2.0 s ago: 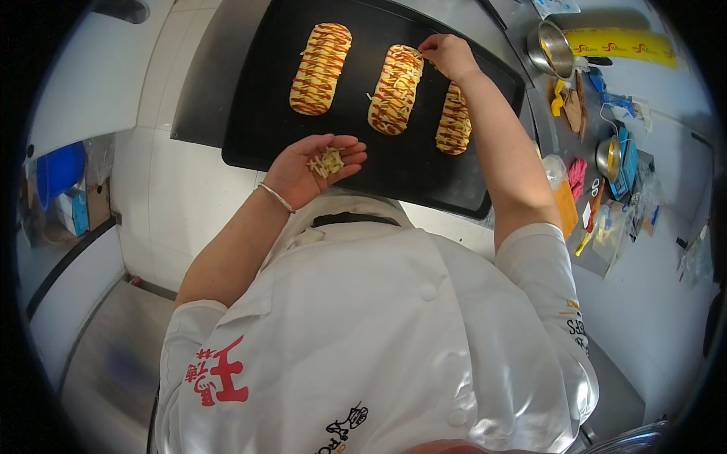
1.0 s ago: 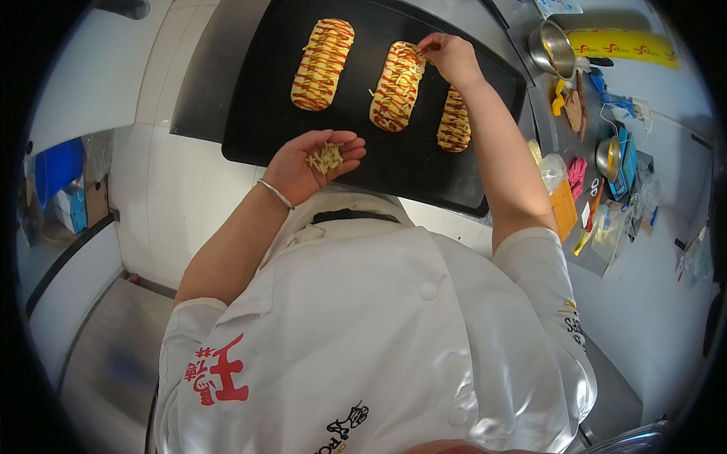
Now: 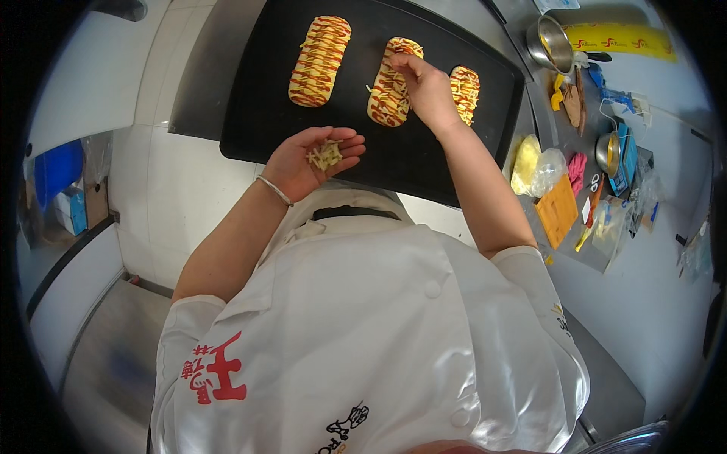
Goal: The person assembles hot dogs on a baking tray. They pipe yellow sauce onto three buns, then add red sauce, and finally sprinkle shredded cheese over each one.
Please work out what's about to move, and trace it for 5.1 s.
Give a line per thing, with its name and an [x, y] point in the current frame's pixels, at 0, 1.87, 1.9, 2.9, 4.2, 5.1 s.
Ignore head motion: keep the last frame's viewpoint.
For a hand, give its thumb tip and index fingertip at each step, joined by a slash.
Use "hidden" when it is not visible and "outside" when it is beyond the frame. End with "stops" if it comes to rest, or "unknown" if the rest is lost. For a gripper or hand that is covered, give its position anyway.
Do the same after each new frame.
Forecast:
handful of shredded cheese: [325, 155] [343, 164] [339, 161] hidden [343, 26] [331, 35]
left hand: [325, 130]/[349, 132] [338, 134]/[364, 134] [335, 131]/[359, 131] [306, 114]/[325, 102] unknown
right hand: [399, 71]/[392, 59] [398, 90]/[401, 88] [397, 88]/[400, 86] [313, 97]/[295, 91] [343, 21]/[349, 21] [333, 37]/[336, 37]

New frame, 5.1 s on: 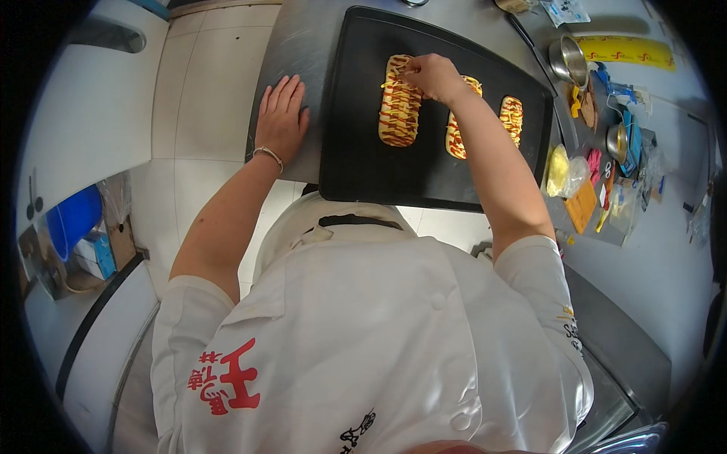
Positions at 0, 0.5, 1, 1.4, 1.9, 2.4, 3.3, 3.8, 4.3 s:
handful of shredded cheese: [404, 73] [423, 70] [426, 79] [419, 91] [422, 87] [420, 96] [409, 56] [414, 81] [414, 84]
right hand: [408, 75]/[407, 73] [424, 62]/[422, 59] [427, 73]/[426, 69] [419, 88]/[418, 84] [421, 84]/[422, 80] [418, 95]/[421, 92] [416, 53]/[408, 43] [417, 83]/[410, 74] [432, 91]/[419, 74]

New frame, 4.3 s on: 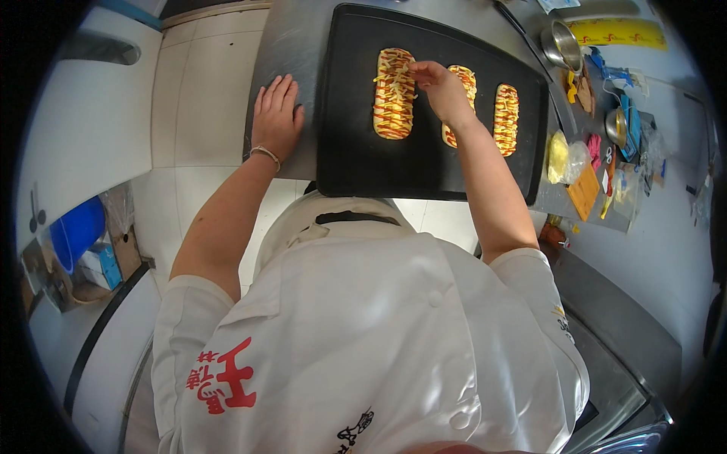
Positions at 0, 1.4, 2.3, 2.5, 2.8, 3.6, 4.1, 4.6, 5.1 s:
pinch of shredded cheese: hidden hidden hidden [587, 178] [480, 126] [398, 101] [391, 119] stops
left hand: [298, 106]/[295, 82] [277, 105]/[270, 84] [285, 102]/[277, 82] [288, 103]/[280, 82] stops
right hand: [425, 82]/[411, 67] [555, 157]/[556, 154] [585, 166]/[582, 163] [594, 174]/[591, 168] [490, 119]/[481, 111] [397, 97]/[399, 89] [393, 120]/[394, 113] [406, 124]/[406, 116] [420, 85]/[418, 78]

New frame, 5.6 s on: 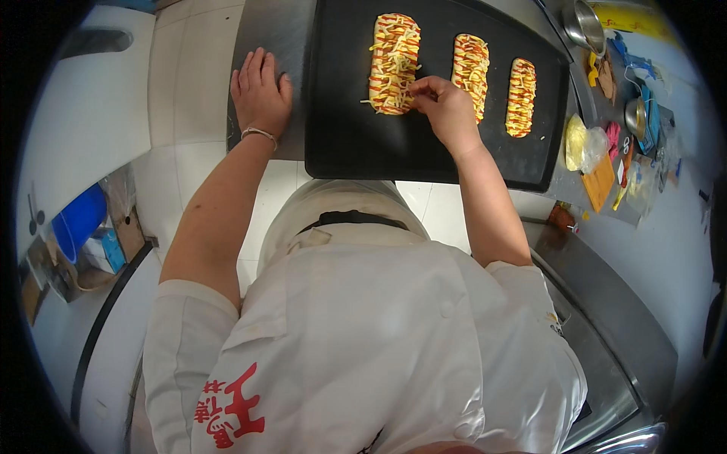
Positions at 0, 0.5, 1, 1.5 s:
left hand: [280, 74]/[269, 55] [279, 76]/[270, 56] [354, 108]/[356, 96] [361, 99]/[357, 99]
right hand: [419, 98]/[415, 88] [424, 69]/[424, 60] [421, 68]/[422, 62] [418, 51]/[423, 47]

